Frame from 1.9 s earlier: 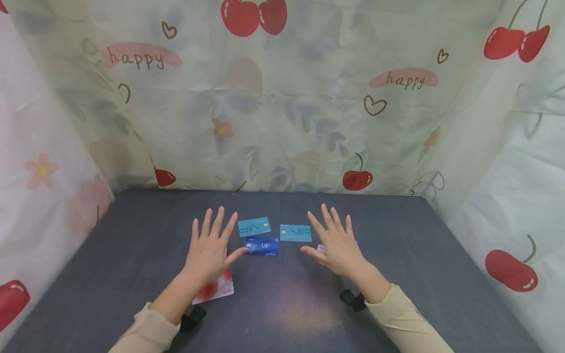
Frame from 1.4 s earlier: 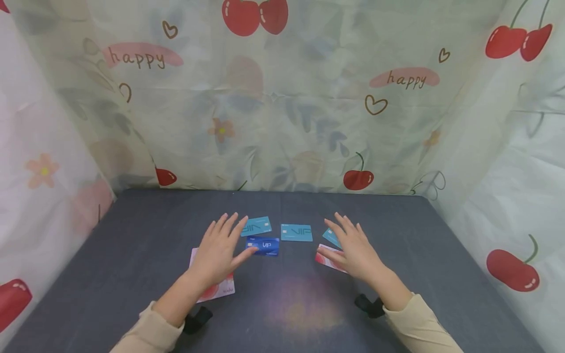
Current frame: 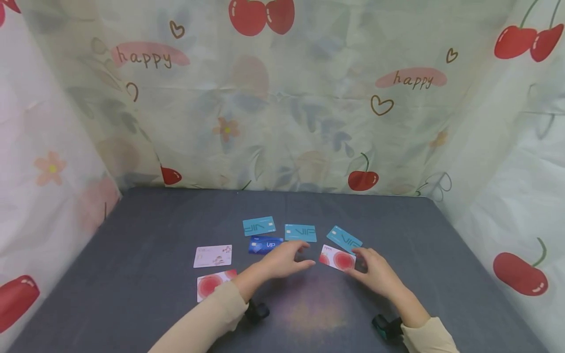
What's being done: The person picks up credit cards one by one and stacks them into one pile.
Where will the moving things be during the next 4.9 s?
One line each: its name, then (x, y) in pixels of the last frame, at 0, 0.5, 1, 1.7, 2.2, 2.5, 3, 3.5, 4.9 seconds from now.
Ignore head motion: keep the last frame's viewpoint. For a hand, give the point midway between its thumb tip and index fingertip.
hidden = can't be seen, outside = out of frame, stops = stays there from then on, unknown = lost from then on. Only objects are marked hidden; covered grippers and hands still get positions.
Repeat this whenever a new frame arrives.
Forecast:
pink card with red circles: (337, 259) (337, 259) (337, 258) (337, 257) (337, 258) (337, 258) (336, 258) (334, 254) (315, 245)
left hand: (311, 251) (316, 251) (322, 252) (324, 251) (323, 251) (322, 251) (322, 252) (320, 248) (301, 239)
right hand: (346, 258) (349, 261) (349, 263) (349, 263) (350, 263) (350, 262) (348, 261) (347, 255) (329, 246)

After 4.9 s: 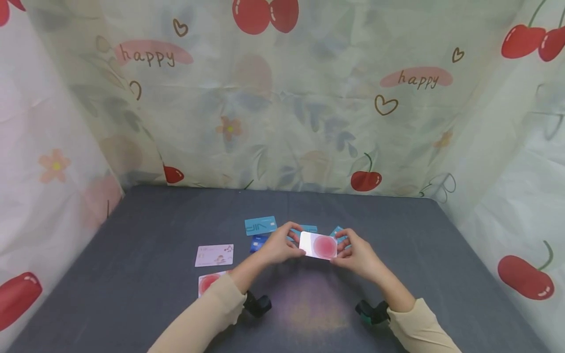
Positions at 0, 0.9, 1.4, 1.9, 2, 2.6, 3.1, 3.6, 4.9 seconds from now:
pink card with red circles: (318, 246) (303, 246) (296, 250) (293, 254) (292, 255) (287, 262) (286, 265) (285, 272) (284, 278)
left hand: (303, 239) (289, 240) (282, 245) (279, 249) (278, 250) (274, 256) (273, 260) (272, 267) (272, 272)
right hand: (332, 246) (317, 246) (310, 249) (306, 253) (306, 254) (302, 259) (300, 264) (300, 268) (299, 274)

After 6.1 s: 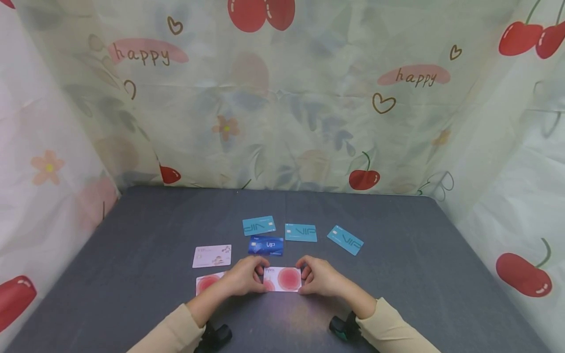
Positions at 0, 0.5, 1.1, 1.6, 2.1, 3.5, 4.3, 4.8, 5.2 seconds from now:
left hand: (270, 274) (270, 275) (270, 275) (271, 275) (273, 272) (308, 243) (325, 235) (331, 236) (331, 236)
right hand: (296, 276) (296, 276) (296, 276) (297, 275) (302, 270) (338, 253) (355, 247) stops

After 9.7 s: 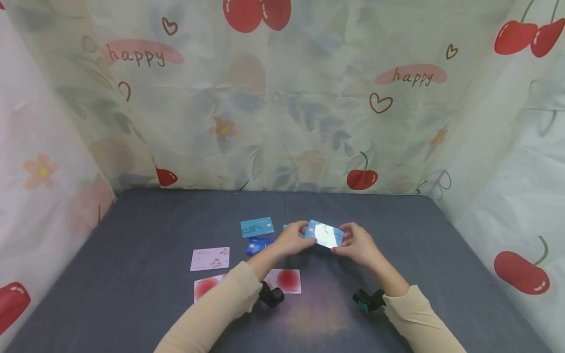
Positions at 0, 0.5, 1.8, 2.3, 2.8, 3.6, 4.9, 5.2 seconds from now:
light blue VIP card: (324, 234) (318, 235) (298, 242) (291, 249) (287, 254) (283, 266) (281, 276) (281, 277)
left hand: (312, 229) (304, 230) (283, 239) (277, 245) (272, 250) (269, 262) (269, 272) (269, 274)
right hand: (335, 236) (329, 236) (310, 243) (304, 248) (300, 253) (296, 263) (295, 272) (295, 273)

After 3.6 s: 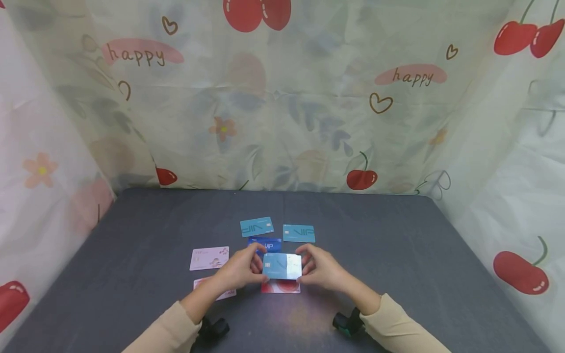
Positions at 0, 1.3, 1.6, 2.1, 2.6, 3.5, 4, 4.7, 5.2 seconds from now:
light blue VIP card: (282, 266) (281, 275) (281, 276) stops
left hand: (269, 262) (269, 272) (269, 273) stops
right hand: (296, 263) (295, 272) stops

